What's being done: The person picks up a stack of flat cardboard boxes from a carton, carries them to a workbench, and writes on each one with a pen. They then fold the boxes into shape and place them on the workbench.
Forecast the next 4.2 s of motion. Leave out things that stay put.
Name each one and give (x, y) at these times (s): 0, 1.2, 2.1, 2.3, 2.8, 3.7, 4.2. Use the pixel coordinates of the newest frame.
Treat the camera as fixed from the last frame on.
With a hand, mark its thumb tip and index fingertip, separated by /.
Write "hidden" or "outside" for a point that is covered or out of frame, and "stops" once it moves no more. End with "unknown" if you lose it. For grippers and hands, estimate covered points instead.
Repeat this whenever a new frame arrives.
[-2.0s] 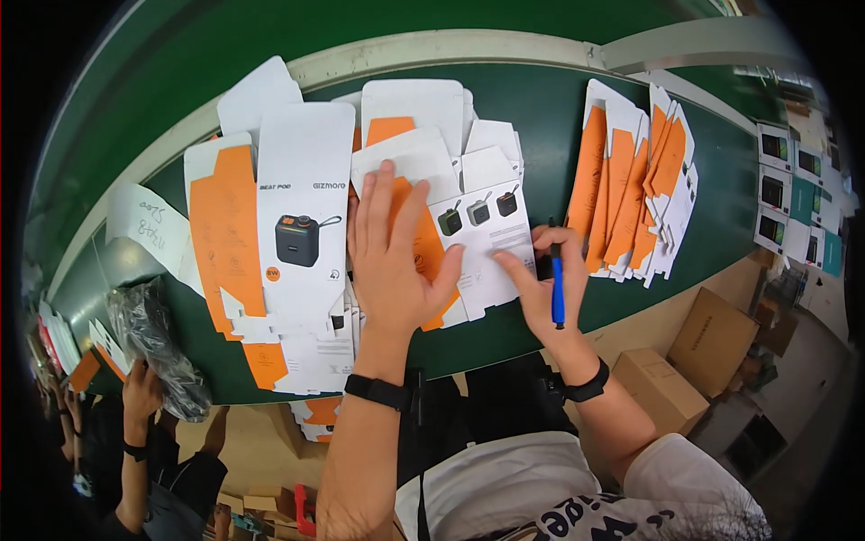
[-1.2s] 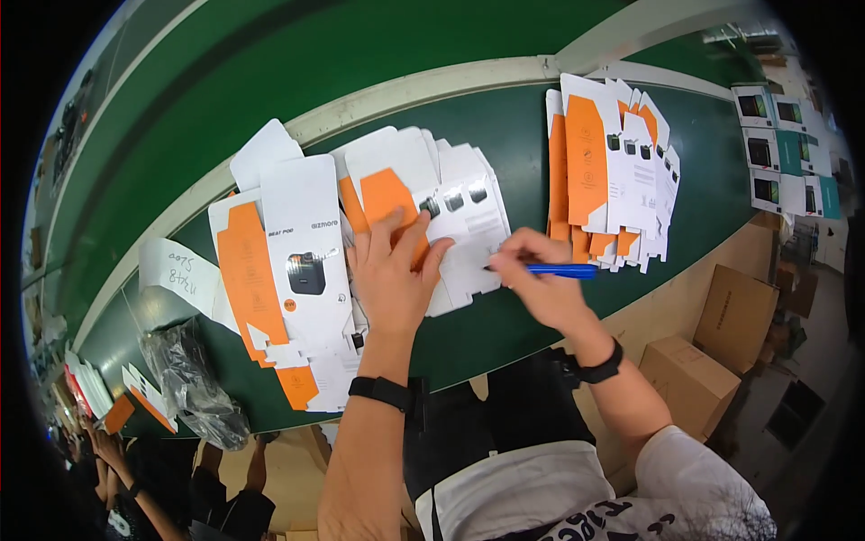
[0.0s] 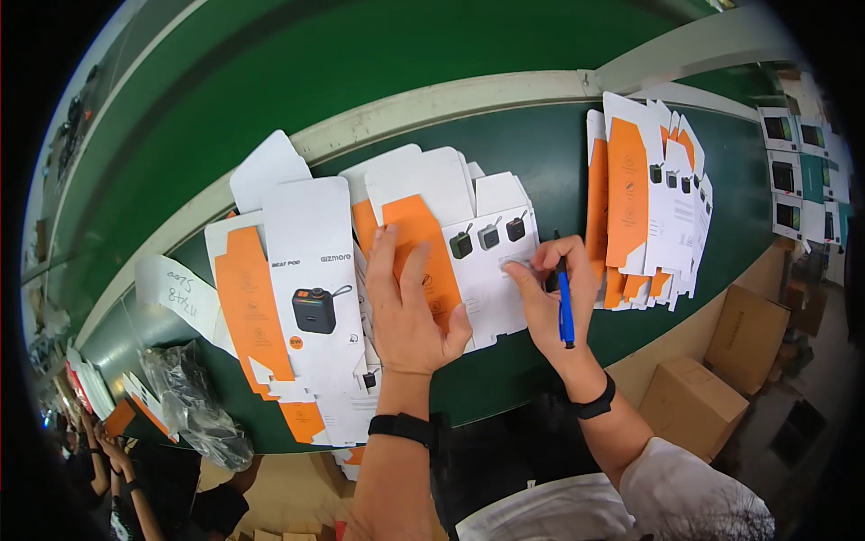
blue pen: (565, 300) (757, 332) (567, 287) (582, 288) (761, 294) (531, 302) (523, 273)
flat orange and white box: (457, 260) (650, 201) (650, 201) (650, 201) hidden hidden hidden
flat orange and white box: hidden (462, 252) (464, 249) (464, 249) (637, 227) (668, 195) (668, 195)
left hand: (461, 298)/(425, 245) (445, 280)/(439, 235) unknown
right hand: (501, 267)/(545, 257) (754, 266)/(729, 250) (510, 272)/(536, 279) (528, 256)/(552, 248) (704, 245)/(725, 242) (476, 283)/(500, 292) (484, 257)/(524, 250)

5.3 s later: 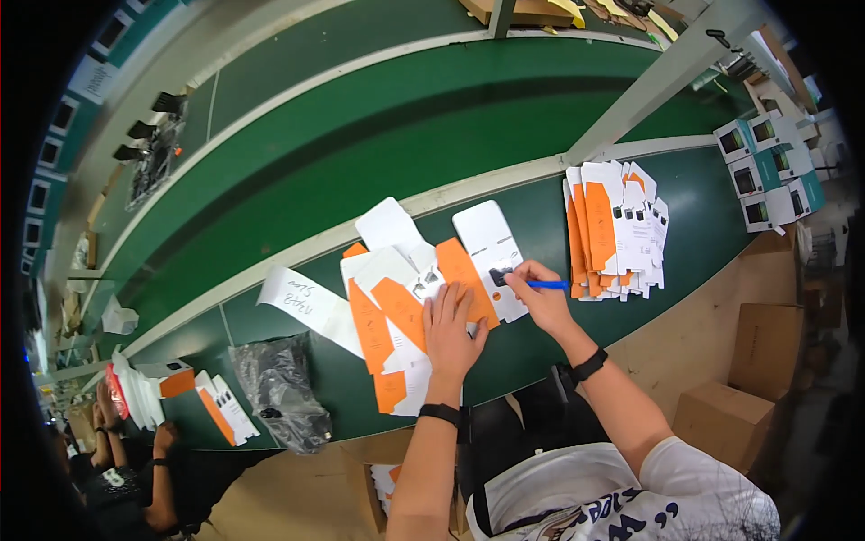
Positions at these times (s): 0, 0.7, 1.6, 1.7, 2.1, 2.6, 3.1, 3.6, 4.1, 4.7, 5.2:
blue pen: (541, 284) (582, 290) (567, 291) (567, 291) (576, 289) (590, 278) (602, 288) (557, 291) (566, 293) (631, 271) (615, 296)
flat orange and white box: (484, 270) (511, 252) (505, 267) (504, 267) (504, 268) (535, 260) (606, 221) (606, 221) (606, 221) (606, 221) hidden
flat orange and white box: (416, 300) (416, 300) (416, 300) (416, 300) (416, 300) (416, 300) (473, 280) (493, 271) (494, 269) (548, 258) (605, 223)
flat orange and white box: (370, 325) (370, 325) (370, 325) (370, 325) (370, 325) (370, 325) (370, 325) (370, 325) (370, 325) (395, 310) (437, 302)
left hand: (479, 319)/(462, 291) (520, 325)/(506, 296) (506, 320)/(499, 287) (505, 320)/(499, 287) (504, 320)/(497, 288) (504, 322)/(491, 298) (516, 307)/(491, 278) (490, 306)/(484, 277) (488, 307)/(484, 277) (444, 312)/(409, 298) (419, 331)/(401, 331)
right hand: (509, 278)/(509, 281) (549, 279)/(572, 270) (532, 281)/(547, 288) (533, 282)/(545, 289) (541, 274)/(551, 277) (566, 259)/(586, 258) (579, 264)/(572, 263) (518, 286)/(535, 292) (531, 279)/(536, 278) (590, 258)/(605, 254) (598, 275)/(594, 274)

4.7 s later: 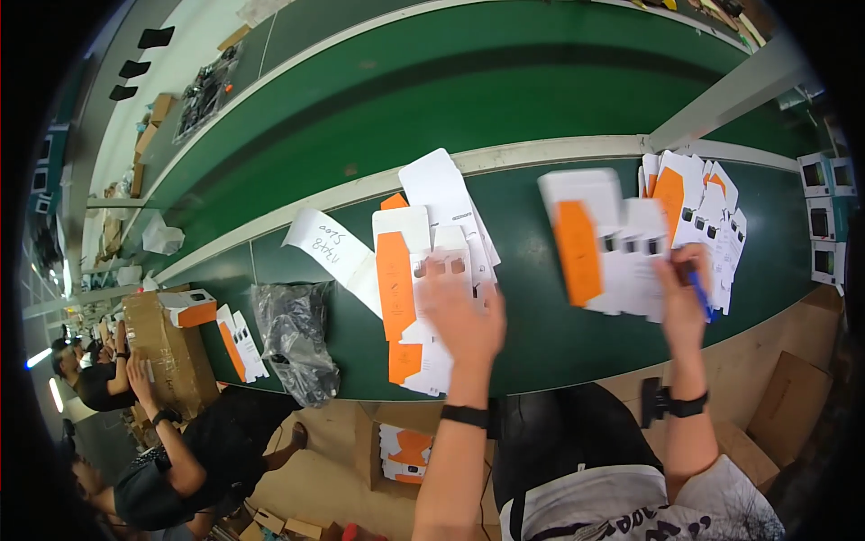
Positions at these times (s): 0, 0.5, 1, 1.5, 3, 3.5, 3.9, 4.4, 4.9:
blue pen: (697, 289) (674, 315) (634, 282) (611, 285) hidden (617, 293) (615, 316) (618, 318) (590, 314)
flat orange and white box: (608, 250) (679, 225) (679, 225) (679, 225) hidden hidden hidden hidden hidden
flat orange and white box: (422, 277) (476, 276) (546, 242) (544, 244) (685, 226) stops
flat orange and white box: hidden hidden (430, 337) (430, 337) (464, 329) (557, 272) stops
left hand: (479, 288)/(442, 266) (446, 304)/(427, 300) (540, 289)/(541, 260) (544, 295)/(544, 264) (449, 324)/(417, 323) (532, 278)/(526, 251) (530, 284)/(528, 263) (527, 284)/(526, 259) (532, 288)/(516, 259)
right hand: (655, 262)/(673, 261) (661, 285)/(657, 282) (599, 262)/(582, 269) (567, 269)/(587, 278) unknown

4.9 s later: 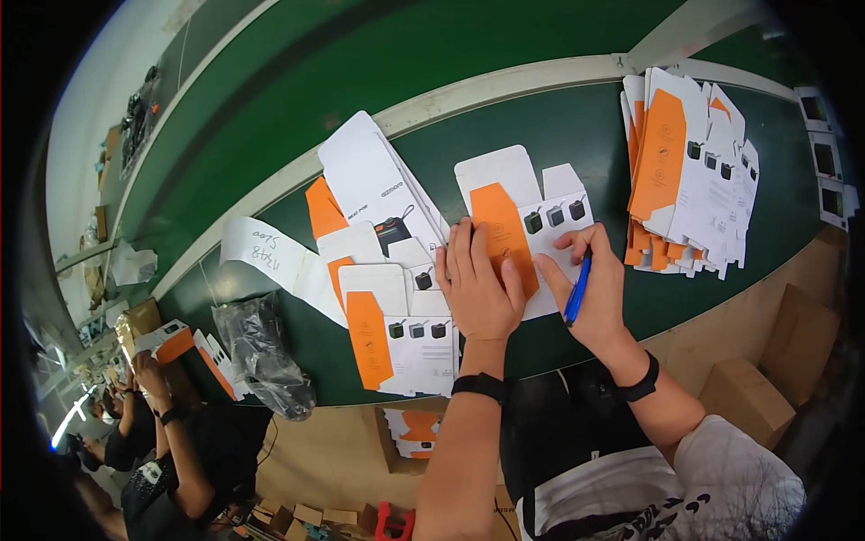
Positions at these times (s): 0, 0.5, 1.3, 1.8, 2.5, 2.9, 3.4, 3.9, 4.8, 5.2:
blue pen: (578, 287) (598, 292) (595, 333) (601, 288) (584, 306) (570, 297) (777, 274) (591, 286) (603, 303) (689, 306)
flat orange and white box: (527, 237) (528, 245) (669, 165) (669, 165) (669, 165) (669, 165) hidden hidden hidden hidden
flat orange and white box: (399, 338) (399, 338) (398, 349) (498, 272) (498, 268) (499, 266) (677, 186) stops
flat orange and white box: hidden hidden hidden (401, 350) (401, 350) (401, 350) (409, 352) (495, 270) (501, 268) (580, 246)
flat orange and white box: (381, 257) (381, 257) (381, 257) (381, 257) (381, 257) (381, 257) (381, 257) (381, 257) (381, 257) (450, 219)
left hand: (503, 261)/(478, 227) (513, 265)/(475, 226) (409, 328)/(354, 330) (497, 242)/(460, 231) (497, 241)/(464, 227) (484, 250)/(462, 227) (402, 348)/(355, 351) (485, 275)/(451, 260) (490, 271)/(453, 253) (471, 295)/(443, 261)
right hand: (549, 262)/(579, 246) (574, 247)/(604, 250) (569, 303)/(566, 293) (551, 288)/(575, 292) (539, 294)/(560, 300) (546, 272)/(572, 270) (758, 222)/(765, 232) (542, 298)/(563, 301) (569, 269)/(577, 264) (644, 258)/(670, 269)

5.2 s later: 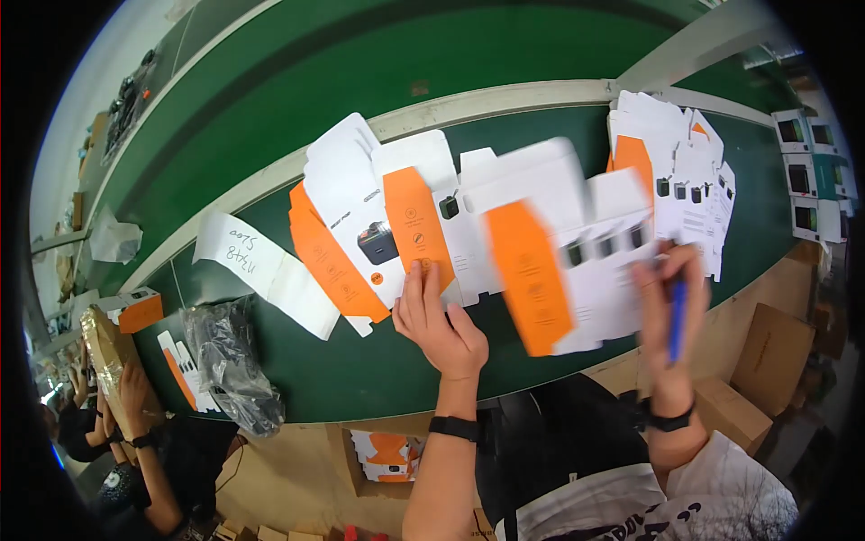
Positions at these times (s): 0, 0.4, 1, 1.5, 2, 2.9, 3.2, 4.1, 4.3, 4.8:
blue pen: (676, 311) (582, 296) (556, 278) (561, 258) (755, 290) (440, 244) (549, 247) (521, 273) (522, 275) (548, 260)
flat orange and white box: (568, 257) (655, 222) (655, 222) (655, 222) hidden hidden hidden hidden hidden hidden
flat orange and white box: (443, 223) (463, 234) (463, 242) (467, 244) (677, 197) stops
flat orange and white box: hidden hidden hidden hidden hidden hidden (450, 271) (422, 261) (423, 261) (447, 247)
flat orange and white box: (351, 230) (351, 230) (351, 230) (351, 230) (381, 234) (350, 221) hidden hidden hidden hidden
left hand: (456, 305)/(428, 270) (490, 301)/(475, 279) (501, 300)/(486, 278) (504, 296)/(480, 268) (475, 304)/(434, 276) (377, 260)/(356, 258) (523, 344)/(497, 310) (462, 329)/(444, 285) (463, 327)/(445, 284) (477, 326)/(456, 276)
right hand: (631, 267)/(656, 277) (542, 277)/(545, 273) (506, 265)/(529, 274) (524, 235)/(539, 229) (746, 221)/(733, 223) (416, 259)/(442, 215) (506, 246)/(545, 224) (464, 274)/(498, 278) (469, 271)/(497, 276) (507, 242)/(528, 236)

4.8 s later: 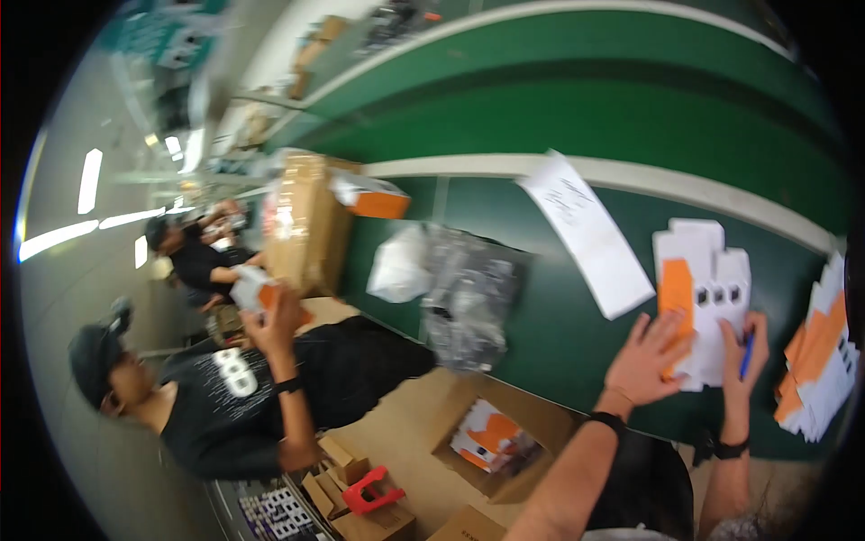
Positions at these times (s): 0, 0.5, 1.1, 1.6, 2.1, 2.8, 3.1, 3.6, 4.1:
blue pen: (746, 354) (741, 355) (735, 356) (741, 365) (811, 373) (736, 374) (737, 374) (694, 376) (729, 332)
flat orange and white box: (703, 308) (782, 283) stops
flat orange and white box: hidden (715, 318) (687, 305) (688, 304) (765, 306) (813, 295) stops
flat orange and white box: hidden hidden hidden hidden (692, 320) (693, 318) (691, 317) (684, 318) (658, 414)
left hand: (679, 378)/(689, 332) (683, 372)/(687, 321) (670, 372)/(678, 325) (671, 372)/(677, 324) (671, 371)/(673, 319) (670, 371)/(675, 323) (669, 370)/(674, 322) (668, 382)/(670, 324) (616, 429)/(643, 417)

